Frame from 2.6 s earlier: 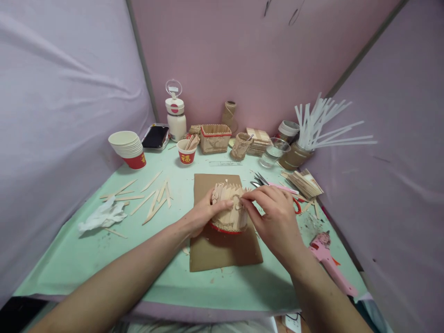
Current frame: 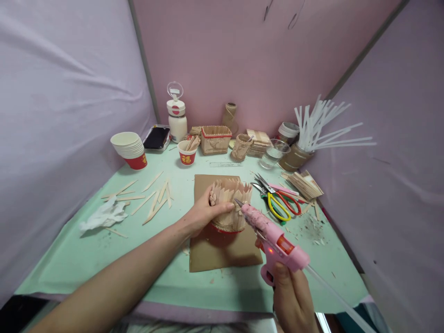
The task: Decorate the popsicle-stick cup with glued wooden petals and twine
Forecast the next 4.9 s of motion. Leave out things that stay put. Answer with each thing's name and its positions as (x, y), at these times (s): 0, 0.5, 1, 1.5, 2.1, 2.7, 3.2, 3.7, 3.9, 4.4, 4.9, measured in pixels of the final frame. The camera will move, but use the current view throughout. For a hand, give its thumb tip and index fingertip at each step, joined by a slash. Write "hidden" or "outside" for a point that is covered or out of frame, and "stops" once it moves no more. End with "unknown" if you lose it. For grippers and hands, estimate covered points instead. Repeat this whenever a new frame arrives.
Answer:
pink hot glue gun: (275, 242) (273, 241) (273, 241) (272, 240) (331, 252) (328, 254) (324, 256) stops
right hand: (271, 265)/(266, 241) (270, 261)/(264, 240) (270, 262)/(263, 238) (271, 259)/(260, 238) (325, 250)/(332, 255) (279, 210)/(271, 200) (243, 192)/(239, 196) (242, 193)/(241, 196) (245, 192)/(244, 187) (243, 192)/(243, 183) (245, 189)/(242, 194)

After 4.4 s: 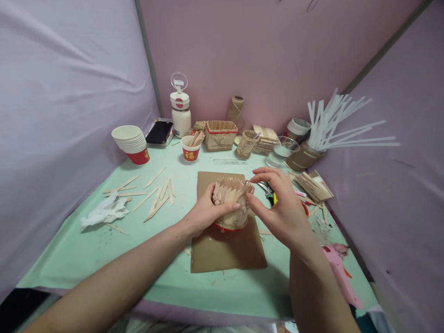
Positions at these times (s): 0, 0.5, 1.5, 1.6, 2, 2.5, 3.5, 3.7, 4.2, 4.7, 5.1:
left hand: (240, 204)/(228, 184) (240, 203)/(228, 184) (240, 201)/(226, 184) (239, 201)/(225, 183) (240, 200)/(223, 184) (240, 202)/(223, 183) (231, 190)/(227, 181) (231, 191)/(232, 182) (236, 196)/(231, 183) (237, 199)/(229, 185) (237, 200)/(228, 186)
right hand: (250, 193)/(250, 184) (252, 189)/(248, 195) (245, 197)/(243, 195) (243, 198)/(242, 196) (241, 195)/(245, 194) (244, 195)/(244, 196) (264, 195)/(264, 179) (263, 194)/(259, 180) (255, 195)/(247, 196) (249, 197)/(245, 198) (244, 198)/(244, 201)

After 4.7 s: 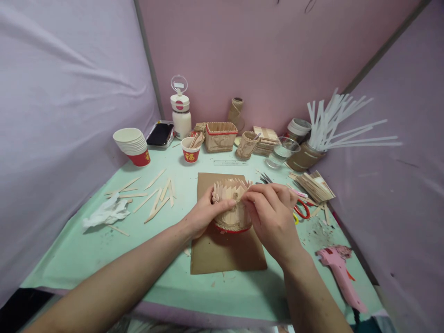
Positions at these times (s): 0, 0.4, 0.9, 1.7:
popsicle-stick cup with red trim: (232, 206) (231, 207) (230, 206) (231, 197)
left hand: (236, 200)/(228, 186) (236, 201)/(228, 188) (233, 199)/(225, 187) (225, 187)/(231, 183)
right hand: (248, 198)/(244, 200) (243, 200)/(243, 203) (272, 206)/(270, 197) (329, 262)/(338, 264)

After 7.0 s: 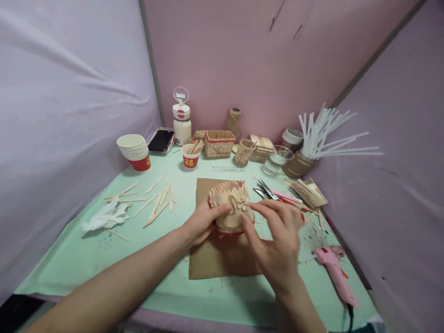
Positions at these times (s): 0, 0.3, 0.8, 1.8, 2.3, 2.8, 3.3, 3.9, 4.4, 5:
left hand: (234, 205)/(234, 191) (234, 205)/(231, 192) (237, 209)/(228, 193) (234, 207)/(229, 191) (237, 211)/(225, 191) (234, 206)/(227, 192) (232, 201)/(228, 189) (233, 203)/(234, 190) (234, 206)/(225, 191) (234, 206)/(226, 190)
right hand: (251, 215)/(253, 206) (237, 205)/(239, 200) (239, 203)/(240, 205) (242, 206)/(242, 203) (240, 204)/(239, 205) (243, 205)/(248, 202) (252, 207)/(266, 196) (246, 203)/(243, 204) (244, 203)/(242, 207) (257, 189)/(249, 182)

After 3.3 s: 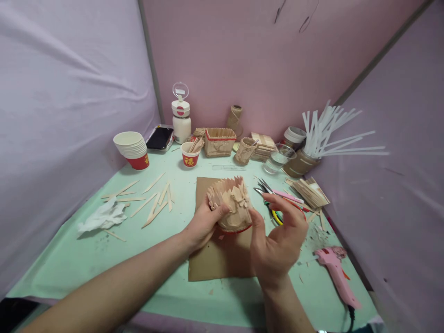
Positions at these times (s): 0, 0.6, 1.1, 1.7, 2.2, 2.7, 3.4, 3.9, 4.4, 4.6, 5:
popsicle-stick cup with red trim: (230, 205) (234, 212) (231, 211) (231, 212) (235, 223) (234, 226) (227, 208) (225, 204) stops
left hand: (233, 202)/(228, 188) (235, 204)/(235, 190) (235, 206)/(226, 190) (235, 207)/(226, 190) (240, 217)/(240, 197) (242, 224)/(239, 199) (230, 197)/(231, 189) (230, 199)/(221, 185) (231, 199)/(218, 183) stops
right hand: (254, 208)/(269, 198) (248, 204)/(244, 205) (245, 204)/(244, 208) (260, 190)/(251, 182) (256, 213)/(248, 203) (258, 213)/(260, 214) (243, 201)/(244, 204) (246, 205)/(245, 197) (248, 200)/(246, 185) (252, 199)/(237, 191) (248, 199)/(242, 201)

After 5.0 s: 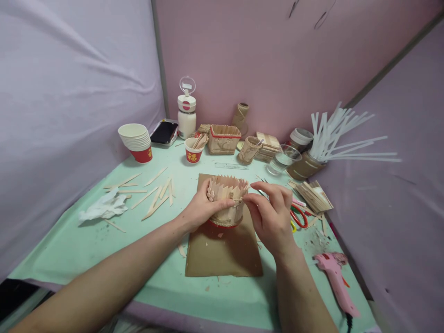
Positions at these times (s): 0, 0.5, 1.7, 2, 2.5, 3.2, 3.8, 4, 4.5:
left hand: (234, 200)/(222, 182) (235, 202)/(222, 183) (231, 194)/(218, 180) (230, 192)/(218, 180) (230, 193)/(220, 181) (231, 196)/(216, 174) (229, 194)/(216, 178) stops
right hand: (250, 199)/(244, 199) (250, 200)/(240, 199) (239, 200)/(237, 198) (238, 203)/(235, 193) (240, 205)/(236, 196) (241, 208)/(232, 193) (241, 205)/(239, 198) (239, 206)/(237, 200) (240, 206)/(239, 197)

